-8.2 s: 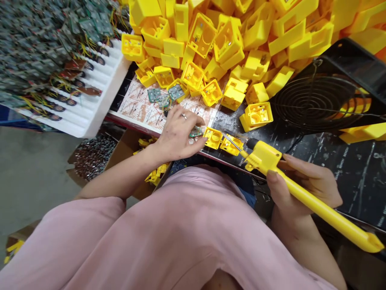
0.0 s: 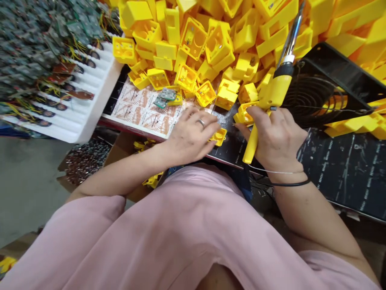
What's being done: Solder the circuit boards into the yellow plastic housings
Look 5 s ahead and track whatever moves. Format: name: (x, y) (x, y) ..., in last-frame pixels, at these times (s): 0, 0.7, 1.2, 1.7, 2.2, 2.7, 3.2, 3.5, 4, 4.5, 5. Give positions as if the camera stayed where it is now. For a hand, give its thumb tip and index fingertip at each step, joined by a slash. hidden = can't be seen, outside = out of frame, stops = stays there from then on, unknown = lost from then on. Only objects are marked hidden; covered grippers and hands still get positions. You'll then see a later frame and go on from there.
yellow soldering gun: (274, 93) (259, 126) (264, 124) (219, 95) (225, 97) (225, 102) (245, 126) (258, 143) (241, 143) (229, 140) (250, 138)
yellow plastic housing: (218, 137) (194, 143) stops
yellow plastic housing: (206, 93) (210, 94) (212, 121) (208, 121) (207, 122) stops
yellow plastic housing: (249, 114) (235, 143) (228, 137) hidden hidden hidden (225, 136) stops
left hand: (217, 138)/(222, 126) (204, 104)/(210, 97) (180, 88)/(179, 88) (176, 107)/(176, 104) (180, 112)/(178, 93) (185, 104)/(186, 108) (195, 118)/(192, 123) (194, 116)/(194, 122) (197, 113)/(196, 118) stops
right hand: (241, 123)/(243, 109) (226, 149)/(239, 137) (226, 146)/(234, 130) (216, 125)/(202, 113) (205, 130)/(205, 113) (206, 132)/(206, 116) unknown

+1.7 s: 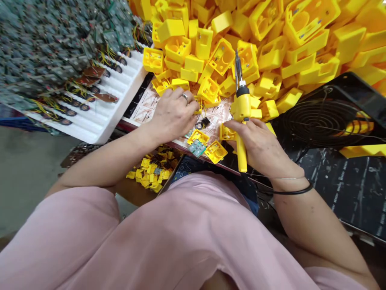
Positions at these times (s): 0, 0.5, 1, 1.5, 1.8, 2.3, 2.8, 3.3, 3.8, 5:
yellow soldering gun: (241, 109) (248, 111) (249, 116) (269, 142) (284, 160) (263, 158) (251, 153) (272, 154) (258, 154) hidden
left hand: (195, 115)/(194, 112) (198, 120)/(198, 103) (207, 115)/(205, 118) (213, 128)/(208, 132) (213, 126)/(211, 131) (215, 123)/(212, 127) (215, 123)/(213, 128) (215, 124)/(212, 128) (218, 123)/(212, 129) (213, 131)/(209, 133)
right hand: (235, 137)/(222, 124) (223, 140)/(225, 125) (225, 142)/(228, 128) unknown

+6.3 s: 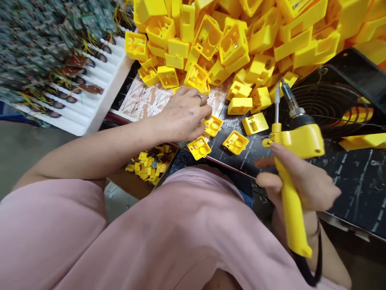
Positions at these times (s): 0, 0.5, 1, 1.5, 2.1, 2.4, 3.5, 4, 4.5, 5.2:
yellow soldering gun: (297, 142) (277, 140) (255, 125) (304, 167) (266, 164) (249, 160) (270, 160) (272, 159) (256, 169) (243, 167)
yellow plastic housing: (235, 143) (235, 143) (219, 136) stops
left hand: (204, 121)/(203, 116) (191, 95)/(184, 94) (180, 92)/(182, 93) (205, 124)/(204, 128) (214, 123)/(210, 125) (216, 123)/(211, 126) (213, 122)/(206, 125) (214, 124)/(209, 128) (211, 129)/(208, 133) (214, 130)/(206, 133)
right hand: (256, 162)/(261, 145) (235, 156)/(249, 144) (217, 149)/(227, 131) (285, 186)/(322, 155) (257, 173)/(281, 167) (241, 167)/(256, 175) (262, 171)/(274, 173) (262, 169)/(290, 160) (251, 183)/(264, 185) (240, 179)/(251, 188)

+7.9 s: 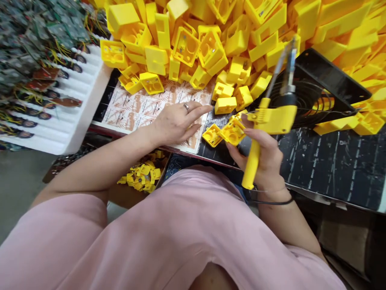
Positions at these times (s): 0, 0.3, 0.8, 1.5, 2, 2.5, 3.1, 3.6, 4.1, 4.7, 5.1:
yellow soldering gun: (273, 119) (272, 136) (269, 134) (234, 121) (231, 123) (237, 126) (241, 123) (249, 119) (213, 90) (195, 82) (195, 93)
yellow plastic housing: (212, 135) (217, 139) (207, 135) stops
yellow plastic housing: (233, 133) (234, 149) (235, 147) (220, 142) hidden hidden hidden (221, 143) hidden hidden hidden
yellow plastic housing: (171, 101) (171, 101) (178, 114) (187, 131) (184, 130) (189, 132) stops
bunch of wired circuit boards: hidden hidden hidden hidden hidden hidden hidden (126, 37) (181, 116) (175, 111) (167, 128)
left hand: (201, 125)/(211, 109) (221, 150)/(220, 126) (207, 143)/(212, 117) (180, 131)/(195, 130) (189, 134)/(198, 121) (96, 18)/(99, 18) (91, 12)/(92, 13) (101, 25)/(93, 29) (166, 116)/(165, 115) (163, 121)/(171, 108) (155, 95)/(162, 95)
right hand: (227, 145)/(241, 131) (232, 160)/(245, 143) (225, 157)/(240, 139) (210, 145)/(212, 128) (212, 144)/(211, 129) (218, 139)/(219, 127) (220, 136)/(221, 123) (225, 136)/(220, 128) (183, 127)/(181, 111) (173, 122)/(173, 102) (174, 128)/(172, 111)

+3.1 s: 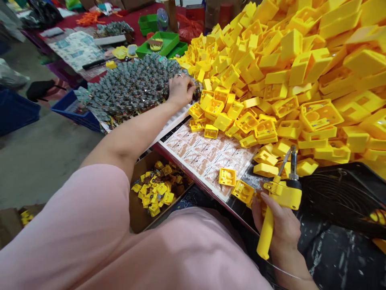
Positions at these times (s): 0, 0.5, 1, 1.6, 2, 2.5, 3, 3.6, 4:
yellow soldering gun: (283, 195) (293, 195) (269, 163) (251, 149) (249, 156) (282, 176) (295, 205) (245, 161) (279, 194)
bunch of wired circuit boards: hidden (216, 110) (232, 167) (223, 158) (212, 169) (244, 180) (262, 205) (220, 161) (224, 152)
left hand: (193, 87)/(193, 87) (209, 106)/(202, 104) (219, 161)/(216, 159) (208, 160)/(217, 152) (215, 143)/(217, 143) (226, 167)/(241, 162) (264, 201)/(269, 198) (213, 167)/(214, 171) (219, 172)/(220, 173)
right hand: (255, 195)/(266, 188) (261, 198)/(263, 191) (228, 175)/(237, 166) (219, 166)/(227, 153) (218, 172)/(224, 160) (241, 183)/(259, 182) (248, 204)/(263, 209) (228, 182)/(227, 170) (243, 203)/(251, 199)

